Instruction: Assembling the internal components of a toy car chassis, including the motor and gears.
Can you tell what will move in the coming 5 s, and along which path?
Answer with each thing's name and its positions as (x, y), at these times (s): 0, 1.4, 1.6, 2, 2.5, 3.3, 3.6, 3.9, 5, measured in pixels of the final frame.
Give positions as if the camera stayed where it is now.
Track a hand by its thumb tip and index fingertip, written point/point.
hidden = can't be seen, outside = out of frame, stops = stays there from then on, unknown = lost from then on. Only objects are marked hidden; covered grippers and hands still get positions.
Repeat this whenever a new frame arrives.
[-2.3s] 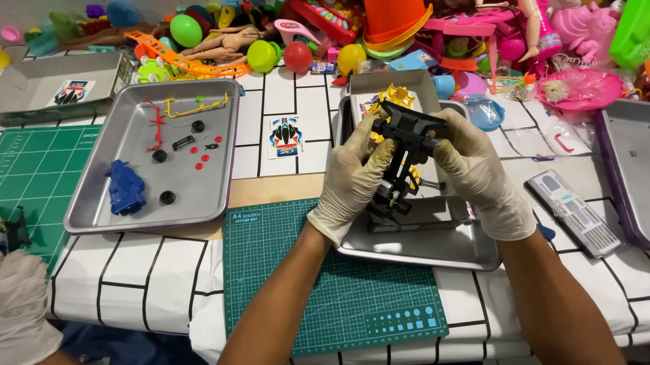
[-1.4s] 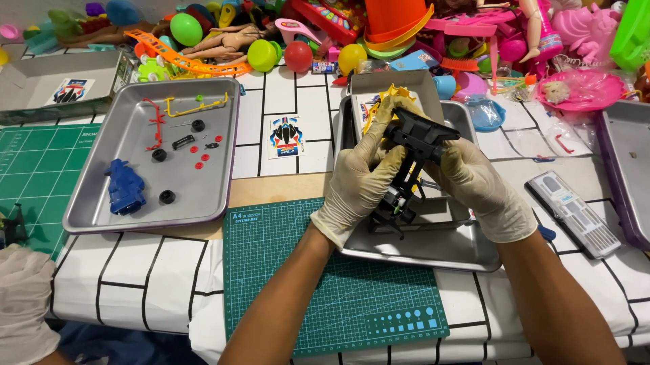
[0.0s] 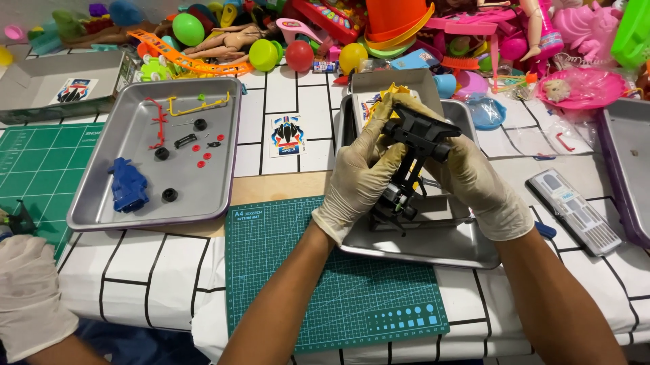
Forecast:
black toy car chassis: (410, 162) (411, 161) (410, 161) (410, 162) (401, 154) (391, 146) (386, 146) (353, 131) (354, 127)
left hand: (407, 142)/(394, 101) (407, 148)/(394, 107) (406, 147)/(392, 101) (402, 149)/(391, 114) (391, 142)/(379, 105) (376, 135)/(362, 106) (375, 131)/(363, 109) (340, 107)/(339, 99) (346, 123)/(332, 106)
right hand: (464, 126)/(407, 95) (443, 151)/(408, 96) (447, 156)/(407, 100) (432, 149)/(413, 112) (473, 125)/(406, 90) (433, 113)/(418, 125) (434, 112)/(421, 130) (410, 174)/(402, 164) (405, 190)/(395, 180)

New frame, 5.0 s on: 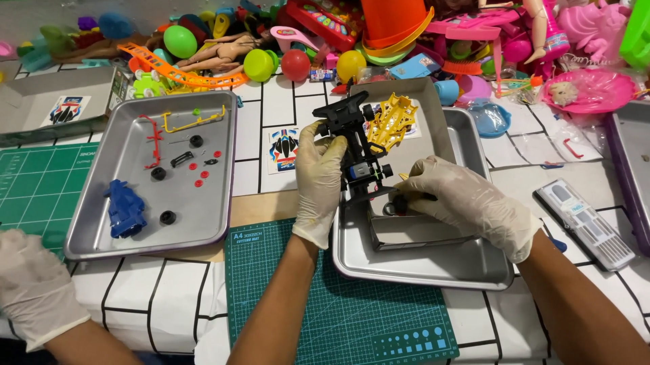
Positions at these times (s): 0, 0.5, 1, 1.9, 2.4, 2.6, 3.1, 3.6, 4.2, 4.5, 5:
black toy car chassis: (354, 144) (355, 150) (366, 158) (359, 155) (363, 150) (361, 149) (366, 150) (367, 149) (371, 151) stops
small black wheel: (400, 205) (408, 171) (401, 180) (398, 169) (404, 158) (402, 157) (410, 158) (413, 153) (416, 151) (420, 149) (422, 146)
left hand: (347, 141)/(331, 123) (355, 137)/(334, 119) (366, 142)/(347, 130) (353, 139)/(336, 132) (356, 142)/(333, 131) (355, 142)/(331, 131) (362, 143)/(337, 131) (360, 140)/(340, 130) (366, 143)/(345, 131) (369, 146)/(351, 135) (367, 145)/(352, 134)
right hand: (410, 207)/(399, 196) (407, 188)/(407, 177) (392, 199)/(395, 168) (390, 201)/(398, 149) (378, 207)/(407, 139) (378, 209)/(406, 139) (385, 198)/(409, 140) (394, 183)/(413, 135) (379, 200)/(417, 133) (383, 194)/(421, 131) (383, 191)/(423, 133)

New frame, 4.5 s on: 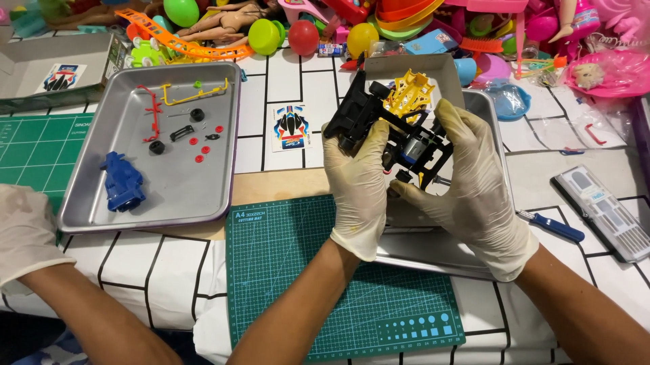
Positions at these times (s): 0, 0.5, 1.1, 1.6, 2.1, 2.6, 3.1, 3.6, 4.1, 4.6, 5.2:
black toy car chassis: (389, 130) (389, 129) (390, 129) (390, 128) (386, 132) (389, 130) (406, 108) (415, 100) (421, 104) (422, 103) (400, 112)
small black wheel: (441, 128) (443, 125) (442, 123) (440, 123) (434, 126) (436, 126) (459, 108) (466, 109) (470, 111) (464, 112) (447, 101)
left hand: (383, 124)/(364, 113) (382, 123)/(364, 111) (381, 123)/(364, 116) (380, 123)/(365, 115) (374, 122)/(357, 117) (385, 123)/(366, 108) (425, 145)/(429, 132) (429, 145)/(424, 121) (435, 151)/(433, 152) (435, 150)/(427, 157) (432, 147)/(429, 138)
right hand: (395, 178)/(444, 107) (396, 175)/(445, 109) (395, 178)/(444, 108) (397, 176)/(450, 109) (395, 188)/(434, 109) (399, 180)/(434, 105) (424, 165)/(463, 89) (462, 120)/(470, 88) (473, 114)/(473, 96) (467, 115)/(467, 98) (416, 173)/(463, 84)

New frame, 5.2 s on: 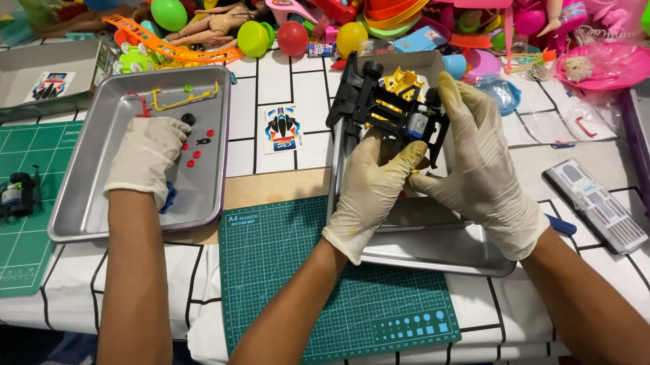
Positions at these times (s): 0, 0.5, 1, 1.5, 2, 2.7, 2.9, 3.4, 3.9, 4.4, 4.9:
black toy car chassis: (388, 109) (387, 121) (393, 124) (390, 120) (392, 121) (421, 136) (432, 141) (439, 145) (433, 144) (323, 93) (345, 110)
small black wheel: (434, 97) (436, 105) (442, 109) (438, 107) (442, 122) (446, 138) hidden hidden hidden (364, 74) (388, 134)
small black wheel: (385, 190) (385, 190) (385, 190) (385, 190) (385, 190) (385, 190) (385, 190) (385, 190) (385, 190) (385, 190) (397, 177)
left hand: (421, 143)/(418, 134) (413, 138)/(411, 142) (417, 140)/(416, 149) (414, 138)/(415, 144) (415, 140)/(412, 150) (412, 188)/(413, 161) (417, 190)/(419, 172) (422, 192)/(425, 146) (417, 187)/(418, 154) (344, 108)/(337, 147) (344, 114)/(351, 143)
right hand: (407, 170)/(448, 80) (413, 166)/(440, 87) (408, 160)/(445, 96) (406, 162)/(439, 99) (407, 159)/(434, 109) (403, 199)/(462, 88) (403, 177)/(476, 89) (415, 170)/(474, 91) (407, 186)/(472, 86) (422, 155)/(419, 145) (395, 197)/(385, 188)

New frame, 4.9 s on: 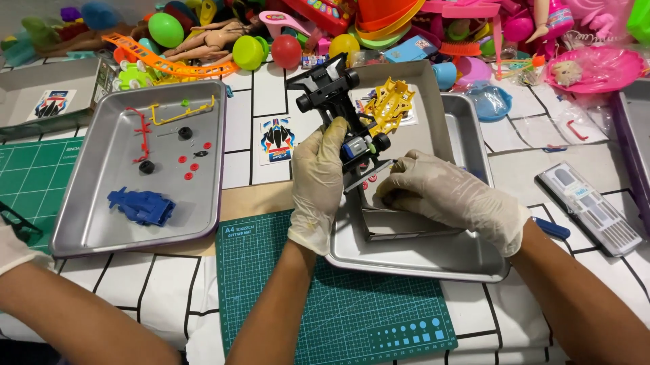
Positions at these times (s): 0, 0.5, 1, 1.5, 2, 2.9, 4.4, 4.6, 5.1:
black toy car chassis: (338, 120) (339, 117) (348, 117) (355, 122) (366, 123) (377, 126) (387, 131) stops
small black wheel: (381, 142) (383, 116) (386, 107) (394, 116) (397, 112) (409, 107) hidden hidden (419, 111)
small black wheel: (390, 184) (402, 168) (417, 148) (392, 160) (406, 156) (418, 161) (430, 163) stops
left hand: (336, 123)/(345, 151) (343, 122)/(344, 145) (366, 127)/(352, 147) (384, 135)/(375, 134) (396, 148)/(391, 134) (407, 161)/(390, 128) (414, 171)/(397, 128) (415, 173)/(404, 139) (409, 171)/(401, 140)
right hand: (391, 203)/(381, 194) (397, 187)/(392, 178) (414, 144)/(422, 132) (387, 165)/(395, 152) (406, 150)/(426, 127) (413, 175)/(422, 102) (420, 169)/(414, 114) (420, 170)/(415, 115) (417, 176)/(426, 103)

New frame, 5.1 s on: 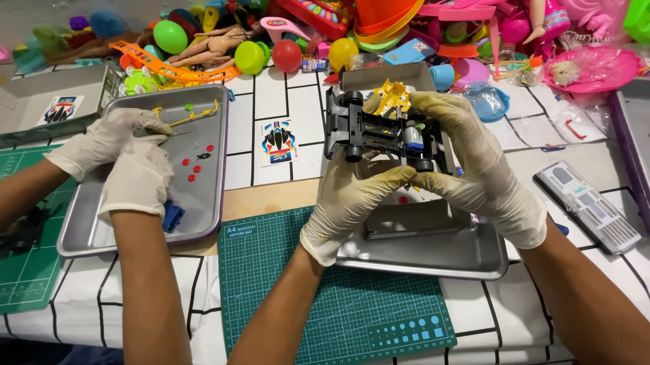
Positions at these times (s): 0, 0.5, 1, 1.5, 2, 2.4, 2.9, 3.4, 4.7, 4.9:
black toy car chassis: (384, 134) (385, 132) (388, 135) (388, 136) (388, 136) (324, 117) (335, 124) (352, 129) (385, 134) (387, 138)
small black wheel: (415, 115) (419, 112) (422, 114) (423, 116) (424, 118) (345, 110) hidden hidden hidden hidden
small black wheel: (424, 166) (424, 168) (427, 169) (427, 170) (428, 171) (367, 147) (367, 162) (374, 186) (387, 190) hidden
left hand: (407, 174)/(398, 143) (402, 174)/(394, 154) (393, 173)/(397, 158) (348, 153)/(396, 163) (402, 176)/(404, 160) (341, 121)/(328, 94) (342, 116)/(329, 98) (375, 129)/(356, 109) (404, 150)/(379, 123) (408, 152)/(381, 123)
right hand: (414, 178)/(422, 107) (414, 185)/(430, 97) (411, 179)/(427, 108) (411, 179)/(428, 105) (412, 183)/(432, 101) (417, 140)/(424, 115) (366, 179)/(374, 162) (398, 140)/(394, 115) (402, 161)/(419, 131) (400, 171)/(418, 122)

